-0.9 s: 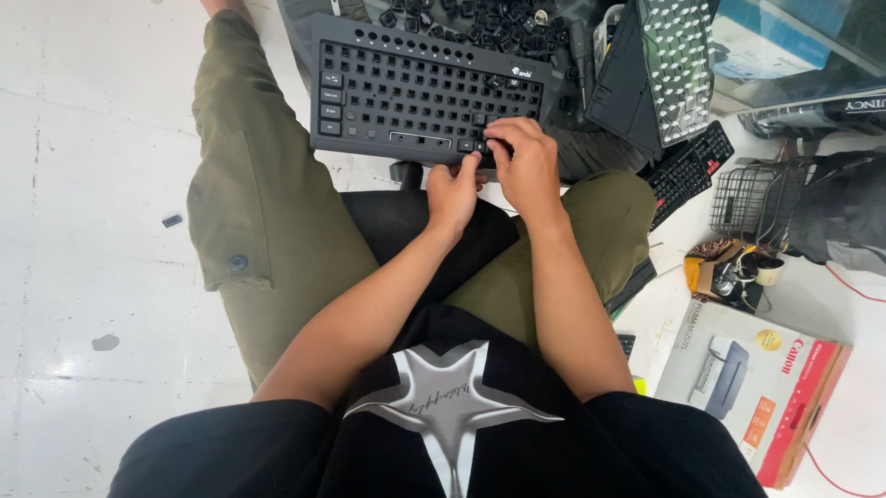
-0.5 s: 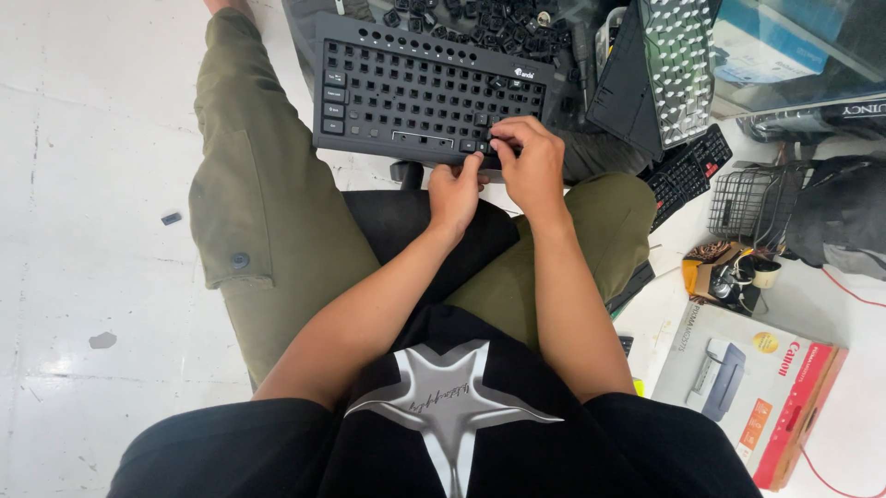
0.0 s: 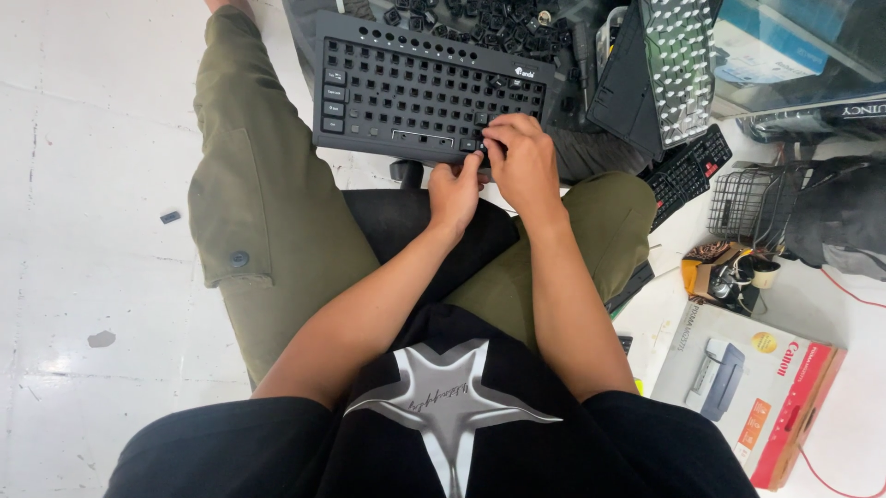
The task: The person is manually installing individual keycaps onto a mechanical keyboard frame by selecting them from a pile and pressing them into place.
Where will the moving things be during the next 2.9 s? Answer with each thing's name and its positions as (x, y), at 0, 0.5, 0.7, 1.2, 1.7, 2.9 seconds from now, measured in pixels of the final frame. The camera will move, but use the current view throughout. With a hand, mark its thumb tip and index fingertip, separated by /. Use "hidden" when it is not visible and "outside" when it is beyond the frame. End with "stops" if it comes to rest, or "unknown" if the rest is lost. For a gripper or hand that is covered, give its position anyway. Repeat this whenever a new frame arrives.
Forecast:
right hand: (492, 139)/(487, 135) (496, 138)/(487, 137) (499, 136)/(489, 135) (499, 97)/(497, 91) outside (558, 21)/(562, 4)

